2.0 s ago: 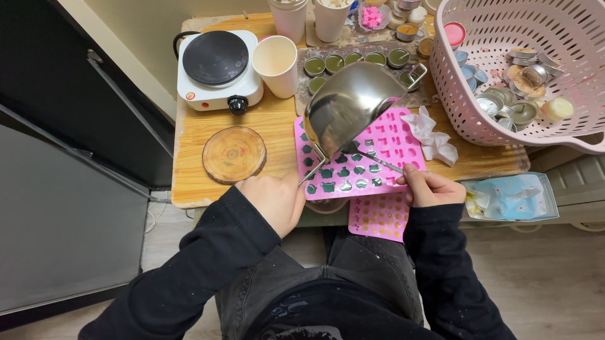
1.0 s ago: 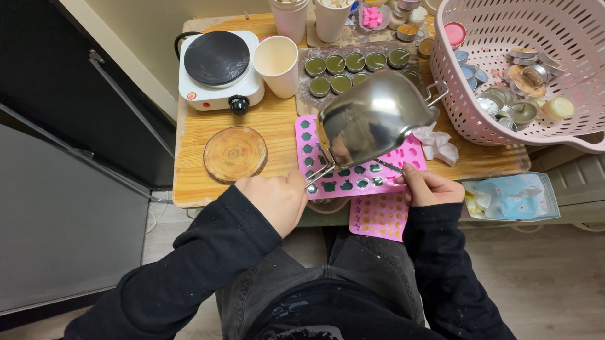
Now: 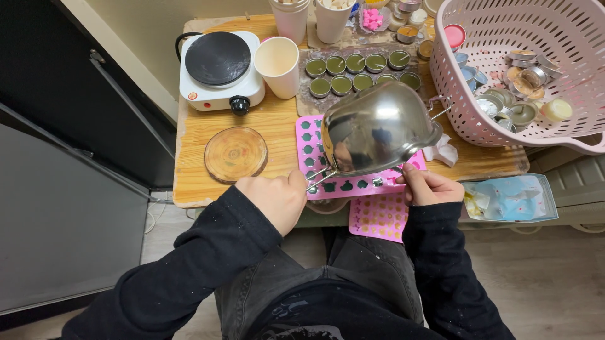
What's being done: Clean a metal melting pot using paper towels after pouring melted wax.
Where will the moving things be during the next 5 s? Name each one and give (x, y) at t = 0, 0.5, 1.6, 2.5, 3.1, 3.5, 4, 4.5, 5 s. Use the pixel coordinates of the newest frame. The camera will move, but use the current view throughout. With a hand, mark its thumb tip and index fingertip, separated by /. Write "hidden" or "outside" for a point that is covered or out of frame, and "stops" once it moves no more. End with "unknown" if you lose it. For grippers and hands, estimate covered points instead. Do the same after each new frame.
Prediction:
stainless steel melting pot: (380, 128) (364, 117) (293, 125) (291, 133) (291, 134) (289, 134) (286, 135) (224, 156) (201, 155)
long metal spoon: (397, 170) (384, 164) (401, 155) stops
left hand: (294, 191)/(288, 189) (301, 191)/(288, 186) (290, 210)/(293, 226) (286, 217)/(290, 233) (287, 218)/(290, 232) (286, 218)/(290, 232) (283, 219)/(287, 235) (233, 234)/(240, 253) (213, 224)/(222, 240)
right hand: (408, 165)/(400, 176) (408, 167)/(401, 178) (435, 166)/(429, 173) (433, 168)/(427, 174) (430, 171)/(424, 175) (429, 171)/(423, 175) (435, 170)/(427, 175) (446, 169)/(435, 180) (441, 171)/(429, 183)

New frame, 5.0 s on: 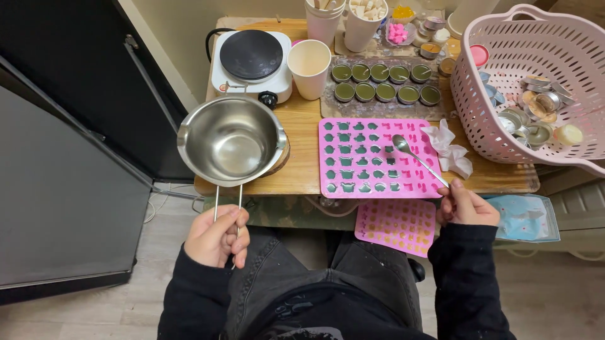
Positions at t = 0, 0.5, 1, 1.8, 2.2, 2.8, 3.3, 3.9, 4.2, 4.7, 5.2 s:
long metal spoon: (422, 162) (420, 163) (443, 165) (535, 200) (492, 176) (400, 182) (391, 184) (383, 179) (382, 178) (396, 187) (412, 191)
crumpled white paper towel: (447, 149) (447, 149) (447, 149) (464, 173) (405, 141) (374, 145) (364, 147) (372, 148) (371, 141) (371, 153) (383, 184)
left hand: (234, 208)/(242, 225) (213, 194)/(259, 206) (339, 242)/(341, 250) (451, 164)/(452, 157) (392, 146)/(395, 131) (357, 152)/(357, 141) (361, 157)/(346, 147) (369, 154)/(368, 140) (369, 151)/(365, 137) (364, 153)/(366, 136) (368, 179)/(380, 171)
right hand: (456, 181)/(443, 192) (455, 184)/(443, 193) (477, 191)/(463, 199) (576, 234)/(555, 242) (537, 208)/(518, 218) (423, 200)/(417, 207) (410, 203)/(405, 214) (390, 199)/(387, 195) (388, 205)/(385, 199) (406, 205)/(407, 200) (432, 199)/(436, 193)

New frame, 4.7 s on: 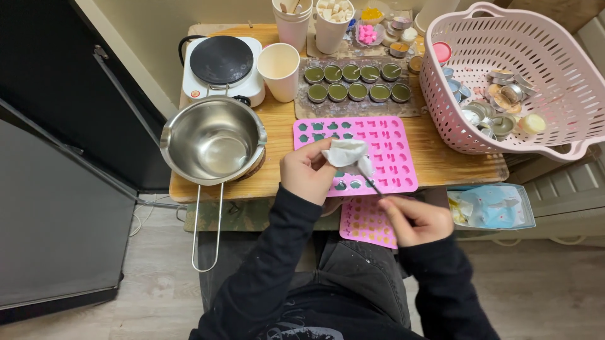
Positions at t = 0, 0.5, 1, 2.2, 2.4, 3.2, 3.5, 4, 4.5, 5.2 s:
long metal spoon: (374, 187) (390, 190) (390, 184) (358, 161) (364, 160) (371, 187) (371, 188) (393, 197) (397, 203) (437, 162)
crumpled white paper towel: (348, 155) (361, 185) (355, 165) (368, 166) (376, 177) (370, 163) (361, 163) (366, 193) (375, 196) (350, 198)
left hand: (341, 156)/(342, 139) (347, 181)/(358, 172) (348, 168)/(352, 152) (356, 167)/(365, 166) (367, 177)/(372, 182) (357, 167)/(363, 162) (352, 163)/(356, 153) (356, 192)/(356, 186) (369, 192)/(376, 183) (339, 198)/(344, 182)
right hand: (385, 205)/(386, 199) (408, 196)/(412, 191) (411, 190)/(411, 187) (371, 201)/(364, 211) (374, 201)/(366, 210) (376, 195)/(363, 208) (375, 199)/(365, 209) (410, 209)/(407, 203) (413, 214)/(412, 207) (447, 169)/(445, 162)

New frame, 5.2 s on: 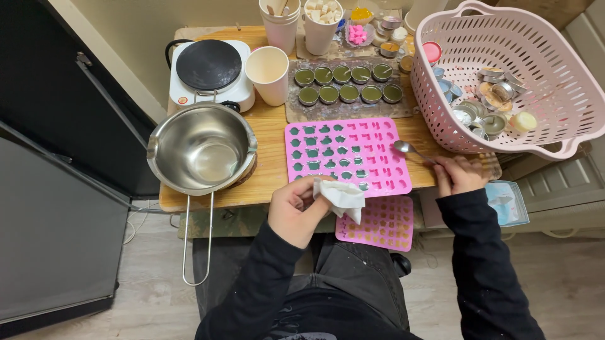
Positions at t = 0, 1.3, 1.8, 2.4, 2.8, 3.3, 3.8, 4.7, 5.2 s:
stainless steel melting pot: (201, 149) (201, 149) (201, 149) (201, 154) (212, 156) (216, 162) (213, 163) (247, 169) (254, 171)
long metal spoon: (427, 160) (408, 161) stops
crumpled white paper towel: (341, 198) (351, 211) (276, 127) (254, 139) (264, 147) (279, 161) (311, 139) (274, 157) (283, 164)
left hand: (330, 198)/(335, 183) (331, 218)/(329, 204) (165, 207)/(208, 213) (228, 205)/(246, 220) (242, 208)/(257, 226) (244, 221)/(257, 240) (242, 230)/(257, 250) (262, 237)/(272, 256) (268, 238)/(276, 256)
right hand: (438, 166)/(436, 159) (355, 210)/(352, 195) (287, 124)/(276, 110) (253, 129)/(260, 122) (264, 142)/(277, 149) (279, 155)/(281, 161) (315, 141)/(315, 141) (293, 172)/(284, 162) (300, 180)/(300, 168)

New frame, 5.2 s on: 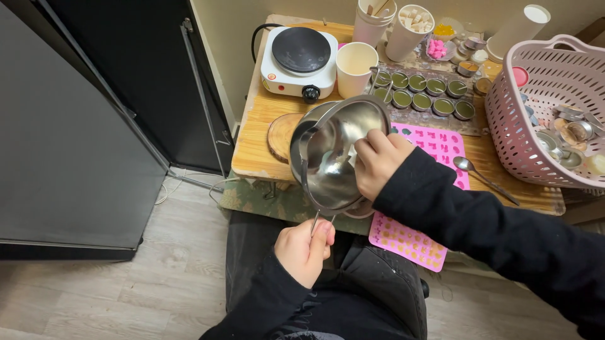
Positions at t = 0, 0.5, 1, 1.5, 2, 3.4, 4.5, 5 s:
stainless steel melting pot: (338, 154) (348, 157) (351, 153) (351, 155) (348, 153) (355, 155) stops
crumpled white paper towel: (357, 156) (336, 192) (361, 158) (339, 195) (353, 140) (349, 166) (352, 168) (354, 166)
left hand: (326, 223)/(329, 242) (334, 224)/(337, 240) (337, 221)/(341, 235) (342, 224)/(346, 233) (340, 221)/(343, 236) (343, 226)/(345, 242) stops
right hand: (370, 175)/(373, 163) (347, 191)/(353, 187) (374, 182)/(378, 171) (341, 196)/(339, 197) (373, 157)/(360, 134) (357, 167)/(348, 157) (363, 168)/(351, 166) (367, 159)/(360, 149)

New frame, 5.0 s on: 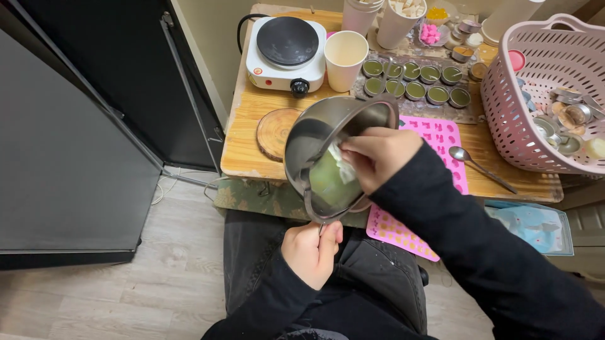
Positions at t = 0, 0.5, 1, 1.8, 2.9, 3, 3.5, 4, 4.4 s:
stainless steel melting pot: (338, 156) (340, 160) (301, 141) (298, 135) (305, 140) (309, 141) (334, 148) (347, 152) (339, 154)
crumpled white paper towel: (341, 163) (359, 183) (376, 201) (348, 231) (346, 224) (361, 203) (299, 158) (300, 160) (319, 144)
left hand: (335, 224)/(337, 239) (336, 230)/(340, 239) (330, 218)/(334, 224) (332, 232)/(333, 210) (347, 241)/(339, 218) (346, 244)/(340, 221) (336, 220)/(346, 243) (345, 223)/(353, 244) (344, 226)/(351, 245)
right hand: (354, 156)/(347, 145) (315, 179)/(312, 175) (376, 193)/(356, 189) (363, 223)/(354, 210) (360, 231)/(356, 211) (370, 213)/(370, 192) (317, 167)/(311, 161) (308, 155)/(303, 145) (333, 144)/(328, 135)

